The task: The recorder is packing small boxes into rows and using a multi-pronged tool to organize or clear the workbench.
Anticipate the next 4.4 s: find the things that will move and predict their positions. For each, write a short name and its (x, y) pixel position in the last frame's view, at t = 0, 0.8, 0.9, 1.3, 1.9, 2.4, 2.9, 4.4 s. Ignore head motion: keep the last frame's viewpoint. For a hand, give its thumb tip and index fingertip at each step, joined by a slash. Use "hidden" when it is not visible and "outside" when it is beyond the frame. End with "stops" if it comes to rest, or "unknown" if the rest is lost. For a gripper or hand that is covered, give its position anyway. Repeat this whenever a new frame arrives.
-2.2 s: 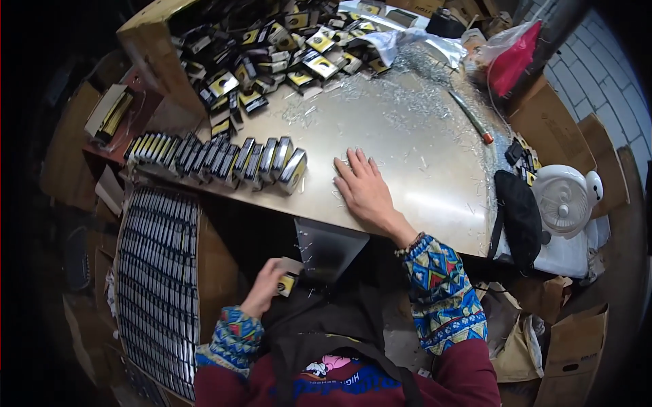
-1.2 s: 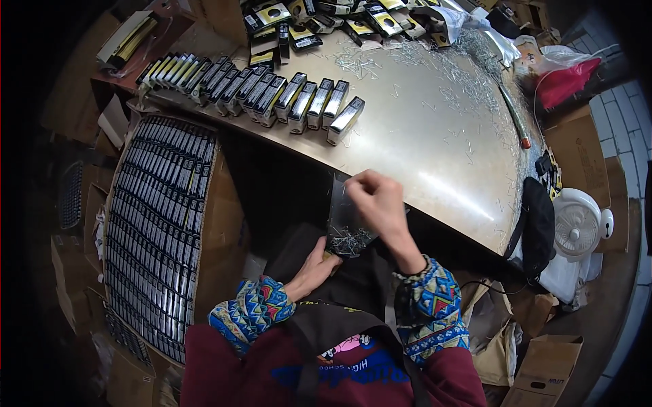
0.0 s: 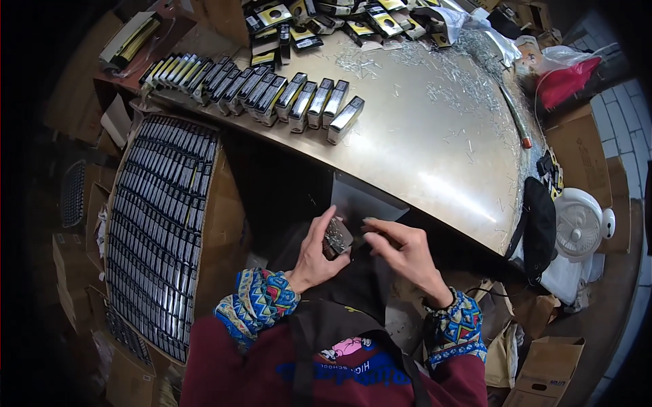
small black and yellow box: (337, 239) (370, 209) (372, 210) (374, 209) (373, 208) (387, 210) (370, 101) (370, 101)
small black and yellow box: hidden hidden hidden hidden hidden hidden (304, 38) (282, 177)
left hand: (348, 254)/(336, 207) (375, 228)/(363, 186) (377, 226)/(367, 184) (380, 224)/(368, 180) (379, 221)/(369, 184) (389, 219)/(382, 186) (287, 51)/(308, 35) (278, 166)/(288, 148)
right hand: (371, 237)/(368, 222) (384, 208)/(391, 193) (382, 203)/(387, 189) (379, 218)/(384, 201) (384, 211)/(386, 195) (398, 212)/(399, 199) (445, 165)/(453, 145) (414, 129)/(414, 112)

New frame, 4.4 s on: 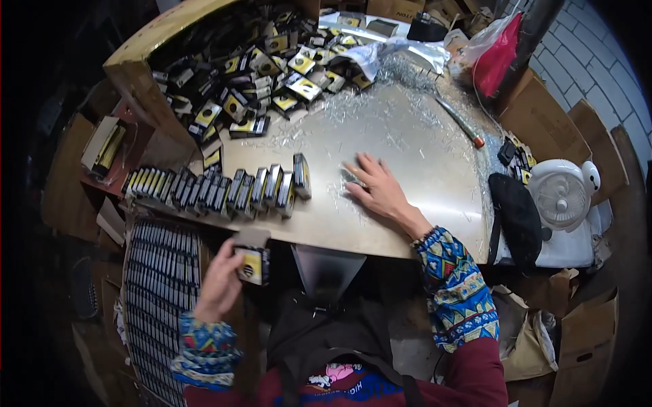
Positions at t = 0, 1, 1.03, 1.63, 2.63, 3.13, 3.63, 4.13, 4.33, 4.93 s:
small black and yellow box: (302, 175) (302, 175) (302, 175) (302, 175) (302, 175) (302, 175) (302, 174) (283, 140) (285, 134) (285, 134)
small black and yellow box: (252, 260) (319, 308) (319, 307) (310, 297) (315, 285) (332, 201) (311, 183) (294, 147) (303, 142) (298, 145)
row of small black and yellow boxes: (221, 193) (221, 193) (221, 193) (221, 193) (221, 193) (221, 193) (217, 192) (215, 171) stops
bunch of metal pins: (351, 183) (315, 301) (316, 301) (313, 291) hidden hidden hidden hidden hidden hidden
left hand: (244, 253)/(250, 235) (331, 317)/(315, 298) (329, 317)/(313, 298) (329, 308)/(298, 280) (329, 291)/(308, 269) (338, 216)/(322, 187) (192, 204)/(176, 217) (189, 172)/(175, 189) (192, 159)/(181, 155) (312, 95)/(293, 77)
right hand: (353, 182)/(350, 165) (331, 307)/(318, 293) (331, 313)/(318, 300) (322, 303)/(314, 287) (323, 283)/(322, 273) (349, 206)/(346, 185) (302, 222)/(320, 147) (278, 179)/(295, 118) (294, 163)/(313, 115) (357, 128)/(358, 114)

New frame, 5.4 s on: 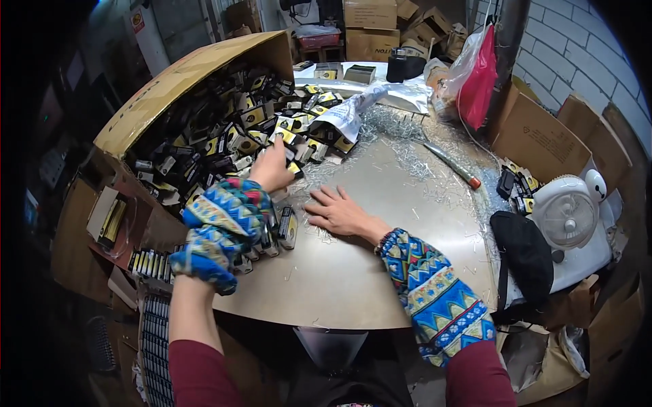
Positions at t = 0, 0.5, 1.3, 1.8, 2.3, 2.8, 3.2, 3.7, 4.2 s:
small black and yellow box: (292, 171) (272, 307) (336, 380) (334, 373) (326, 371) (339, 336) (346, 316) (333, 324) (325, 321)
bunch of metal pins: (322, 224) (364, 263) (331, 347) (328, 373) (325, 373) (339, 333) hidden hidden hidden
left hand: (284, 172)/(275, 140) (265, 280)/(272, 273) (335, 369)/(334, 360) (348, 379)/(327, 363) (341, 378)/(315, 353) (350, 355)/(316, 326) (352, 346)/(315, 317) (346, 335)/(318, 313) (343, 333)/(312, 310)
right hand: (311, 223)/(306, 205) (364, 250)/(356, 233) (328, 349)/(319, 322) (343, 378)/(332, 368) (339, 363)/(334, 352) (355, 327)/(352, 320) (370, 300)/(367, 295) (341, 320)/(340, 307) (338, 325)/(337, 307)

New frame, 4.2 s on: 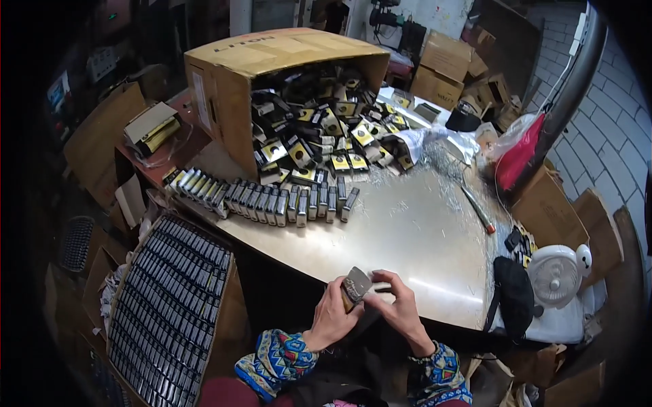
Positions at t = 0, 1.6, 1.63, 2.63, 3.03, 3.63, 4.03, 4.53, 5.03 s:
small black and yellow box: (354, 289) (355, 295) (356, 295) (382, 295) (357, 286) (351, 292) (352, 296) (401, 275) (281, 221)
left hand: (362, 306)/(344, 277) (364, 309)/(350, 277) (365, 309)/(351, 277) (381, 326)/(359, 276) (368, 301)/(351, 264) (361, 300)/(346, 269) (361, 299)/(349, 280) (368, 291)/(362, 266) (281, 222)/(275, 205)
right hand: (366, 294)/(372, 278) (375, 300)/(378, 285) (379, 298)/(383, 282) (402, 279)/(399, 275) (377, 294)/(380, 280) (360, 300)/(361, 285) (363, 295)/(365, 285) (413, 280)/(416, 269) (404, 267)/(405, 253)

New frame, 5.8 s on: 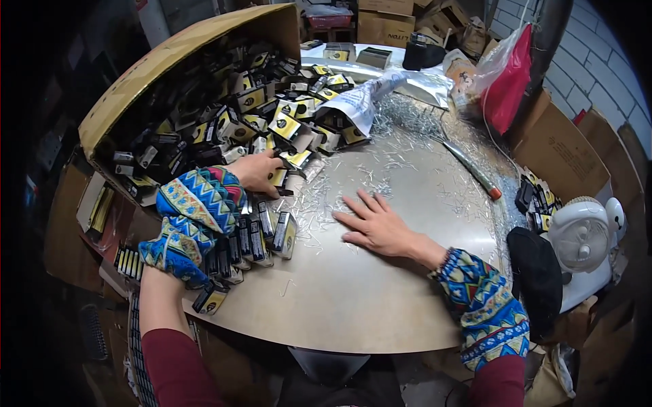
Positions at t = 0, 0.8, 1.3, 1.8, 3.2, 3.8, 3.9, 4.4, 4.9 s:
small black and yellow box: (277, 178) (226, 229) (296, 382) (328, 398) (310, 393) (315, 371) (309, 370) (314, 381) (311, 383)
bunch of metal pins: (351, 206) (329, 260) (342, 283) (310, 339) (315, 386) hidden hidden hidden hidden
left hand: (277, 198)/(278, 167) (249, 234)/(216, 221) (292, 369)/(295, 363) (327, 383)/(325, 375) (332, 385)/(296, 363) (333, 368)/(304, 345) (331, 368)/(300, 345) (337, 370)/(299, 345) (334, 360)/(304, 343)
right hand: (346, 232)/(340, 208) (315, 255)/(308, 230) (330, 292)/(323, 266) (314, 362)/(316, 332) (337, 387)/(326, 377) (345, 356)/(335, 348) (352, 355)/(343, 346) (331, 370)/(326, 354) (329, 367)/(326, 353)

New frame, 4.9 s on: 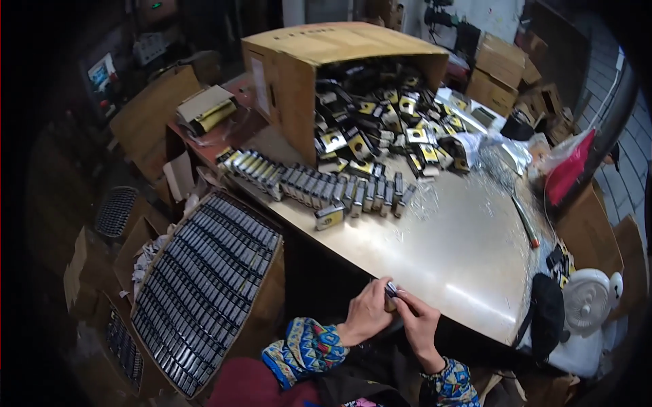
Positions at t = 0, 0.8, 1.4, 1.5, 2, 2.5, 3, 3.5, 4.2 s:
small black and yellow box: (390, 296) (401, 293) (331, 211) stops
small black and yellow box: hidden hidden hidden hidden (412, 174) (402, 185) (334, 329) (353, 349) (349, 343)
bunch of metal pins: hidden hidden (415, 190) (414, 191) (460, 216) (435, 258) (421, 246) (378, 314) (348, 343)
left hand: (395, 303)/(387, 276) (403, 300)/(395, 274) (374, 171)/(379, 162) (379, 164)/(384, 158) (402, 175)/(411, 162) (416, 173)/(409, 172) (336, 318)/(342, 313) (353, 335)/(357, 330) (348, 355)/(350, 324)
right hand: (396, 300)/(400, 289) (409, 299)/(410, 289) (413, 206)/(415, 195) (412, 205)/(414, 194) (454, 214)/(458, 201) (435, 230)/(437, 214) (412, 245)/(414, 228) (395, 302)/(395, 282) (366, 343)/(366, 324)

